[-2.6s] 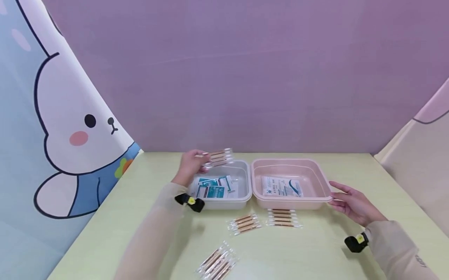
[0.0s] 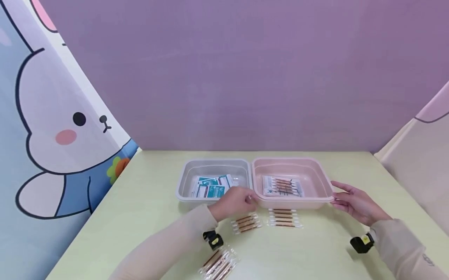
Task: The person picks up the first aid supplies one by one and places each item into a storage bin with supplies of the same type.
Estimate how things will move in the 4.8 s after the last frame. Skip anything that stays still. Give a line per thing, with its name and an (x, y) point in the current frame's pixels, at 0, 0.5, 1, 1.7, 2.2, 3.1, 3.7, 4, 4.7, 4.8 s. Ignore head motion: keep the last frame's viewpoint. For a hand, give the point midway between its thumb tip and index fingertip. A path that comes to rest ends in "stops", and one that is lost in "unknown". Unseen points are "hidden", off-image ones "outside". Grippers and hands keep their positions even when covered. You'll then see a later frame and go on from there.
pack of iodine cotton swabs: (246, 223) (246, 223) (251, 225) (250, 232) (250, 202) (263, 171) (275, 169) stops
left hand: (256, 206) (238, 223) (240, 228) (245, 229) (244, 201) (258, 170) (266, 165) stops

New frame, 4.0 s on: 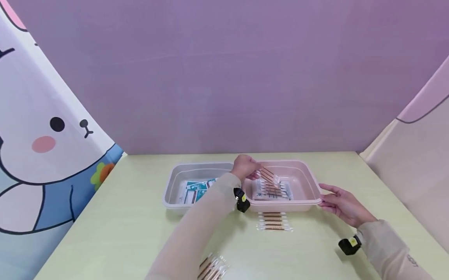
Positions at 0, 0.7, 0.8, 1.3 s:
pack of iodine cotton swabs: (267, 176) (266, 173) (266, 173) (273, 184)

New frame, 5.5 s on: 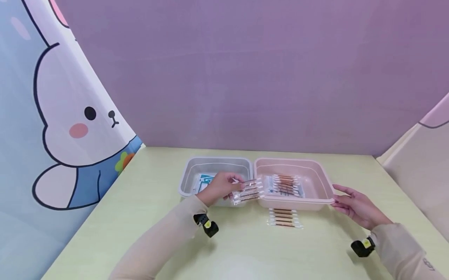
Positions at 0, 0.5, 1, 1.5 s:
pack of iodine cotton swabs: (248, 191) (256, 182) (271, 171) (280, 176)
left hand: (244, 186) (252, 178) (266, 168) (276, 171)

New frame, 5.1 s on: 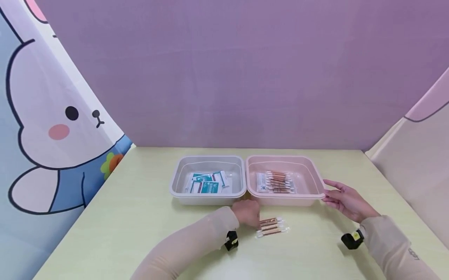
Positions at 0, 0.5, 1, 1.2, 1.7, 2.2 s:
pack of iodine cotton swabs: (270, 227) (268, 228) (273, 215) (271, 204) (263, 166) (260, 162)
left hand: (255, 227) (255, 228) (263, 216) (261, 204) (257, 171) (258, 162)

